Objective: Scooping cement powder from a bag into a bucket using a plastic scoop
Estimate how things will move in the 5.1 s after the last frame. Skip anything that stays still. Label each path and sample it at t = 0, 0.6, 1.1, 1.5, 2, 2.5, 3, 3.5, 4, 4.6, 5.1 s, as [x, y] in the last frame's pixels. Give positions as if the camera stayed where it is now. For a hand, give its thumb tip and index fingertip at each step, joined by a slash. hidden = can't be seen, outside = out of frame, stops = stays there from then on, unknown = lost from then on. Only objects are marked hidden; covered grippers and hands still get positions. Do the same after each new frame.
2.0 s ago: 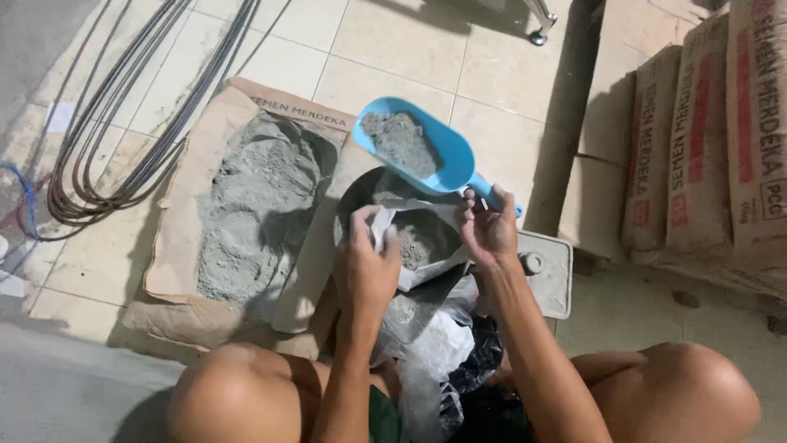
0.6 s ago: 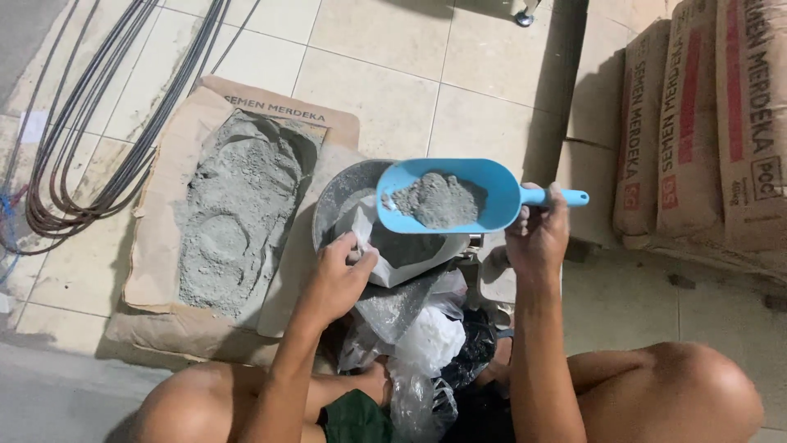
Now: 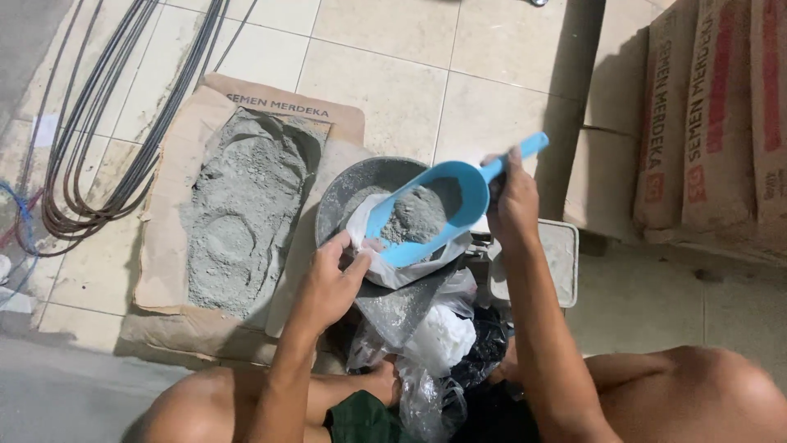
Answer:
blue plastic scoop: [437, 207] [424, 181] [416, 188] [437, 189] [447, 184] [447, 183] [446, 193] [445, 196] [443, 193] [435, 195] [447, 179]
small white plastic bag of cement: [396, 252] [412, 245] [409, 245] [407, 246] [395, 236] [400, 248] [401, 248] [400, 240] [403, 239] stops
left hand: [370, 250]/[367, 261] [364, 249]/[370, 232] [363, 241]/[371, 217] [360, 237]/[372, 224] [411, 262]/[400, 270] [471, 268]/[451, 251] [477, 268]/[474, 256] [443, 283]/[442, 268] [412, 245]/[405, 245] [405, 246]/[376, 233] [421, 264]/[410, 269]
right hand: [517, 144]/[481, 163] [471, 101]/[444, 126] [455, 104]/[433, 130] [496, 112]/[468, 136] [523, 126]/[490, 142] [519, 120]/[486, 137] [510, 119]/[477, 141] [508, 128]/[475, 147] [501, 128]/[471, 148] [491, 130]/[463, 149] [528, 131]/[497, 143]

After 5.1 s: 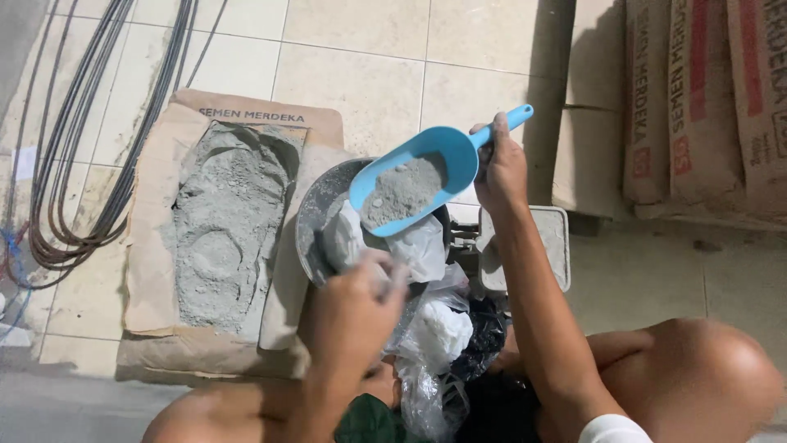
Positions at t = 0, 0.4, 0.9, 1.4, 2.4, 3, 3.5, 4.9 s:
blue plastic scoop: [427, 175] [447, 162] [479, 137] [367, 171] [415, 113] [439, 240] [426, 220] [431, 207]
small white plastic bag of cement: [386, 244] [379, 245] [395, 244] [373, 255] [386, 237] [376, 233] [378, 251] [381, 243]
left hand: [400, 267]/[389, 273] [438, 250]/[431, 247] [375, 234]/[362, 179] [363, 213]/[355, 205] [353, 195]/[340, 211] [350, 198]/[347, 209] [347, 206]/[350, 211] [350, 253]/[339, 257]
right hand: [505, 117]/[474, 132] [535, 120]/[505, 130] [589, 119]/[553, 126] [472, 216]/[440, 217] [515, 146]/[487, 131] [532, 204]/[501, 210] [509, 207]/[484, 215] [505, 183]/[490, 183]

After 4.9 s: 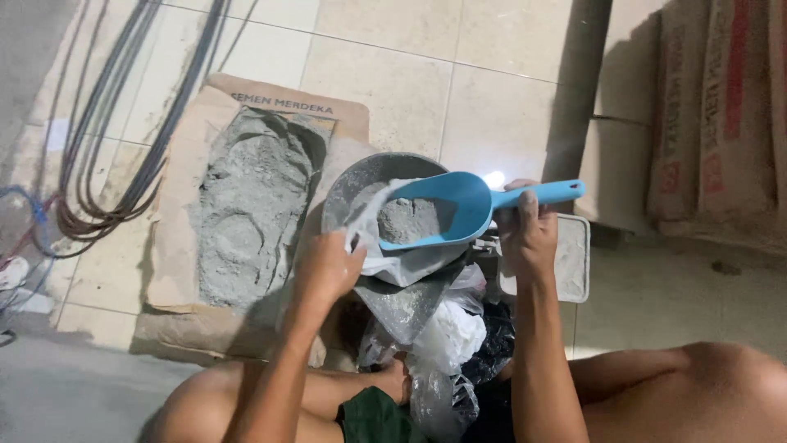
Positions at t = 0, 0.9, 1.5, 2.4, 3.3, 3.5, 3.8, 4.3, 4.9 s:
blue plastic scoop: [449, 209] [427, 197] [442, 169] [451, 170] [443, 180] [429, 189] [416, 203] [441, 218] [436, 221]
left hand: [366, 250]/[353, 253] [359, 252]/[364, 274] [464, 278]/[443, 252] [491, 240]/[489, 237] [524, 258]/[496, 258] [527, 258]/[491, 255] [519, 279]/[488, 267] [389, 242]/[374, 225] [361, 237]/[374, 258]
right hand: [525, 190]/[510, 189] [479, 120]/[450, 121] [510, 95]/[477, 105] [526, 97]/[493, 104] [477, 106]/[460, 120] [427, 161]/[422, 159] [431, 212]/[428, 201] [480, 196]/[471, 194] [465, 207]/[464, 208]

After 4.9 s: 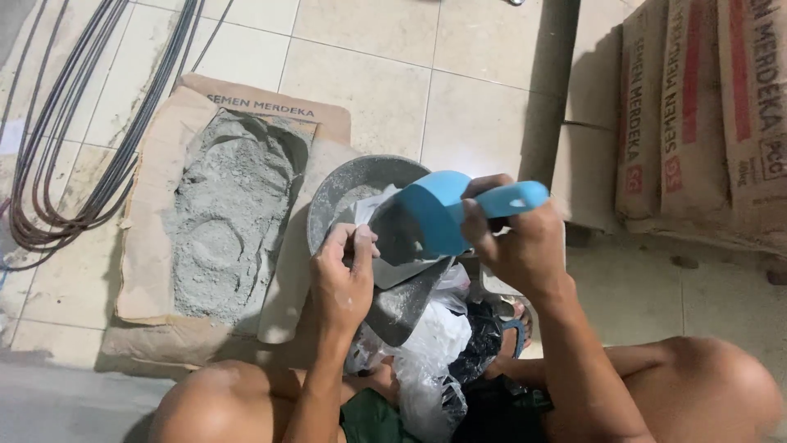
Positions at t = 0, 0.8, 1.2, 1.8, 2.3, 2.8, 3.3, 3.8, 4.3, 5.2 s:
blue plastic scoop: [437, 214] [421, 221] [427, 222] [423, 226] [417, 213] [468, 202] [481, 191] [350, 134] [236, 146] [250, 151]
left hand: [361, 231]/[373, 252] [348, 234]/[367, 245] [334, 237]/[357, 248] [348, 218]/[370, 233] [351, 221]/[369, 233] [346, 224]/[363, 232] [352, 231]/[350, 227] [361, 267]/[359, 259] [374, 270]/[365, 274] [387, 262]/[377, 263]
right hand: [465, 200]/[463, 202] [450, 225]/[448, 220] [471, 241]/[459, 217] [465, 225]/[455, 222] [461, 186]/[451, 194] [522, 227]/[513, 221] [604, 151]/[567, 151] [437, 72]/[412, 88] [264, 154]/[253, 150] [274, 125]/[267, 133]

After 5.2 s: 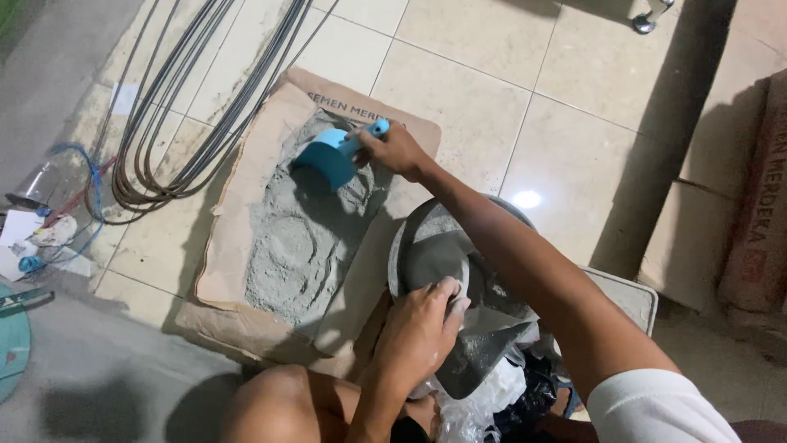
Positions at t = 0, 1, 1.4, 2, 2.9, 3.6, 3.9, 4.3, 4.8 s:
blue plastic scoop: [330, 158] [322, 168] [341, 143] [442, 135] [457, 186] [496, 168] [515, 197] [505, 170] [546, 254]
small white plastic bag of cement: [473, 281] [455, 273] [468, 283] [468, 284] [466, 283] [487, 281] [478, 279] [477, 286] [484, 303]
left hand: [462, 306]/[451, 305] [450, 297]/[441, 291] [451, 298]/[446, 294] [439, 278]/[438, 277] [443, 259]/[435, 288] [463, 287]/[421, 249] [444, 276]/[428, 264] [434, 263]/[425, 261] [449, 280]/[440, 279]
right hand: [358, 135]/[348, 141] [354, 145]/[351, 159] [408, 120]/[401, 132] [537, 192]/[509, 187] [549, 260]/[518, 231] [630, 212]/[588, 208] [632, 263]/[594, 266] [604, 238]/[569, 227] [706, 257]/[644, 250]

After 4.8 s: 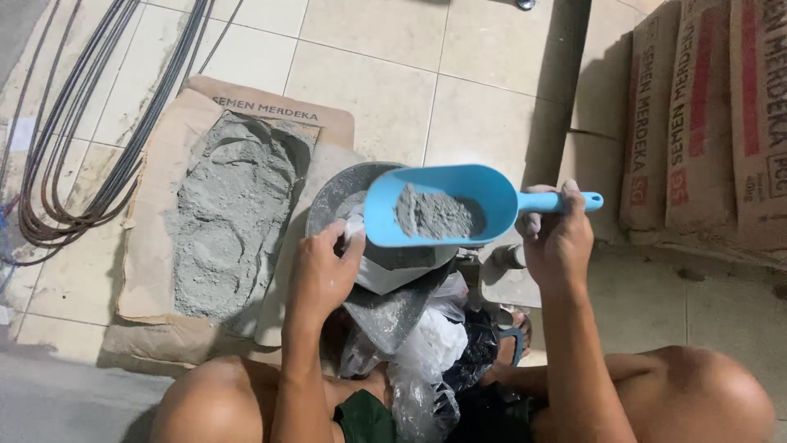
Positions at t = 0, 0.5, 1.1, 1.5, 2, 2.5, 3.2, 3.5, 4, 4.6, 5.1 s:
blue plastic scoop: [455, 206] [446, 215] [437, 222] [437, 220] [456, 209] [422, 244] [438, 227] [429, 232] [447, 212] [448, 217] [414, 227]
left hand: [357, 233]/[357, 239] [364, 234]/[368, 249] [362, 244]/[350, 238] [356, 241]/[346, 234] [353, 242]/[343, 232] [350, 239]/[347, 230] [348, 239]/[352, 232] [344, 235]/[344, 228] [353, 239]/[343, 228] [354, 238]/[346, 229] [352, 247]/[348, 234]
right hand: [579, 183]/[534, 186] [542, 190]/[513, 198] [532, 197]/[501, 204] [535, 194]/[503, 205] [541, 194]/[524, 196] [467, 278]/[450, 261] [495, 248]/[482, 238] [489, 234]/[476, 227] [484, 242]/[482, 232] [509, 233]/[497, 222] [459, 205]/[457, 229]

